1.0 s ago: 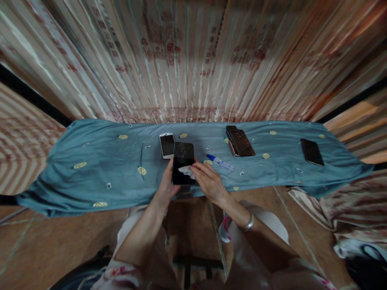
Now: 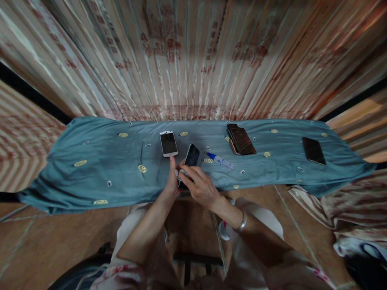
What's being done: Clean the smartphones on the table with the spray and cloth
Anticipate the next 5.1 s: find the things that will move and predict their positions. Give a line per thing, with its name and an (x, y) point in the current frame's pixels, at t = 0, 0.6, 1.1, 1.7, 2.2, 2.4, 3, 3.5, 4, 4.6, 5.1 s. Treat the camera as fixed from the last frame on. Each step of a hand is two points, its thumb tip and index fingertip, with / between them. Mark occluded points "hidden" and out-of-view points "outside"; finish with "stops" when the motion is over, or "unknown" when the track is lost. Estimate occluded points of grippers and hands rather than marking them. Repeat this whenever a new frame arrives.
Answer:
smartphone with blue gradient back: (190, 163) (194, 176) (194, 172) (190, 167) (179, 161) (176, 160) (178, 161) (182, 162) (186, 162) (192, 173) (191, 173)
small grey cleaning cloth: (178, 173) (195, 151) (205, 158) (199, 164) (190, 178) (188, 182) (189, 181) (198, 165) (175, 174) (196, 153) (192, 152)
left hand: (174, 156)/(192, 159) (193, 161)/(201, 166) (192, 161)/(200, 164) (184, 158)/(191, 157) (171, 153)/(182, 150) (167, 152)/(180, 150) (179, 152)/(171, 145) (176, 151)/(185, 150) (169, 155)/(189, 156) (182, 155)/(198, 155) (183, 157)/(196, 155)
right hand: (187, 179)/(177, 173) (204, 156)/(196, 148) (207, 153)/(201, 153) (199, 157)/(199, 164) (188, 172)/(191, 180) (186, 175)/(186, 182) (186, 181)/(181, 179) (198, 164)/(195, 169) (187, 182)/(173, 173) (201, 161)/(195, 147) (199, 164)/(191, 149)

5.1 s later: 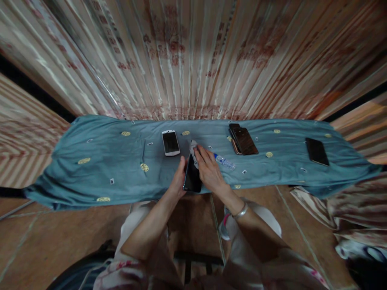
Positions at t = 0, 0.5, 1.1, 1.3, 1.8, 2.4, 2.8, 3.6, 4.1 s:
smartphone with blue gradient back: (193, 172) (188, 164) (195, 170) (194, 173) (193, 173) (195, 170) (192, 171) (182, 160) (185, 160)
small grey cleaning cloth: (194, 151) (189, 160) (198, 153) (195, 154) (191, 159) (200, 152) (190, 158) (179, 174) (190, 165)
left hand: (185, 156)/(198, 154) (180, 155)/(192, 155) (188, 159)/(201, 156) (183, 157)/(199, 154) (184, 157)/(199, 155) (187, 156)/(200, 156) (180, 154)/(196, 153) (171, 152)/(187, 151) (178, 152)/(191, 151)
right hand: (201, 163)/(193, 148) (195, 171)/(187, 157) (204, 162)/(195, 150) (202, 164)/(192, 152) (200, 166)/(189, 156) (207, 159)/(201, 146) (199, 169)/(189, 154) (189, 182)/(176, 170) (197, 172)/(189, 161)

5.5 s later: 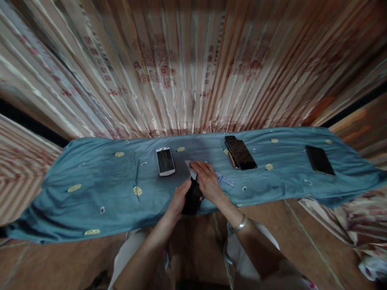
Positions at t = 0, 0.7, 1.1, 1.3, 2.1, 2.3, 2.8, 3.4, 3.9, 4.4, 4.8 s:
smartphone with blue gradient back: (193, 194) (195, 188) (189, 181) (184, 178) (178, 174) (178, 171) (190, 172) (202, 190) (198, 184) (184, 172) (188, 184)
small grey cleaning cloth: (191, 169) (205, 166) (198, 172) (192, 178) (188, 194) (190, 187) (209, 175) (212, 181) (209, 177) (206, 180) (213, 170)
left hand: (193, 180)/(198, 177) (193, 178)/(195, 175) (185, 172)/(188, 172) (180, 169)/(182, 171) (172, 165)/(175, 162) (166, 163)/(176, 161) (175, 171)/(166, 159) (201, 198)/(200, 175) (197, 192)/(191, 172) (191, 183)/(182, 170) (180, 175)/(197, 184)
right hand: (200, 174)/(189, 163) (205, 166)/(200, 162) (196, 174)/(195, 177) (190, 180)/(190, 183) (186, 190)/(184, 193) (189, 185)/(189, 188) (208, 174)/(207, 178) (215, 184)/(215, 188) (210, 177)/(212, 185) (210, 179)/(214, 190) (216, 172)/(214, 162)

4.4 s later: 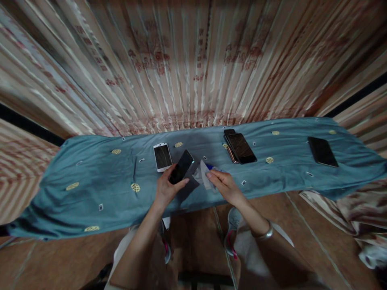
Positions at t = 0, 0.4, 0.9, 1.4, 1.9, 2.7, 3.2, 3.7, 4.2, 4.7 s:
smartphone with blue gradient back: (181, 168) (185, 179) (193, 184) (180, 174) (179, 174) (192, 183) (189, 183) (181, 177) (171, 176) (173, 174)
small grey cleaning cloth: (203, 175) (211, 165) (194, 156) (168, 185) (179, 176) (186, 165) (195, 156) (170, 185) (170, 203) (181, 184)
left hand: (188, 178)/(179, 165) (176, 171)/(195, 180) (186, 172)/(200, 175) (169, 170)/(188, 172) (168, 167)/(185, 171) (185, 174)/(195, 168) (179, 175)/(193, 172) (166, 174)/(184, 168) (154, 170)/(182, 171) (159, 168)/(186, 170)
right hand: (207, 174)/(211, 185) (213, 167)/(212, 156) (200, 173)/(196, 155) (176, 210)/(169, 190) (180, 204)/(179, 182) (186, 190)/(187, 166) (192, 182)/(195, 157) (172, 221)/(170, 188) (173, 235)/(169, 204) (182, 210)/(180, 184)

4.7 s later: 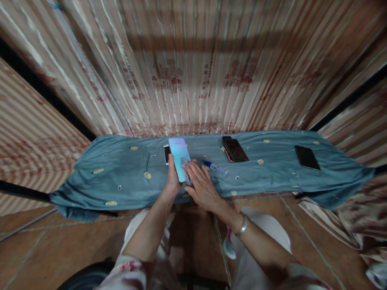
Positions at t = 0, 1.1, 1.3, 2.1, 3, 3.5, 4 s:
smartphone with blue gradient back: (180, 160) (191, 167) (193, 168) (190, 166) (193, 170) (199, 178) (198, 173)
small grey cleaning cloth: (186, 167) (197, 153) (196, 153) (183, 157) (185, 157) (196, 147) (202, 146)
right hand: (185, 187)/(185, 166) (195, 165)/(198, 148) (194, 166)/(197, 149) (186, 180)/(185, 159) (189, 182)/(186, 160) (198, 169)/(198, 149) (203, 163)/(204, 147)

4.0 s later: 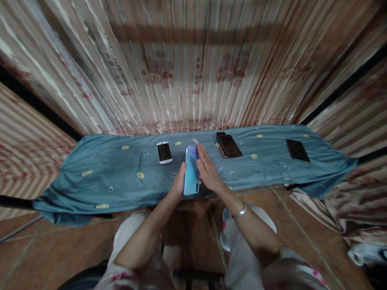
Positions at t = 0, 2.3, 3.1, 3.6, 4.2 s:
smartphone with blue gradient back: (192, 171) (182, 165) (196, 173) (198, 171) (200, 175)
small grey cleaning cloth: (195, 143) (184, 176) (197, 159) (207, 155) (209, 158)
left hand: (185, 162)/(195, 163) (181, 157)/(185, 166) (196, 166)/(199, 169) (203, 174)/(198, 166) (199, 167)/(205, 173)
right hand: (196, 161)/(197, 144) (185, 176)/(182, 169) (198, 159)/(196, 152) (206, 151)/(204, 148) (207, 149)/(205, 150)

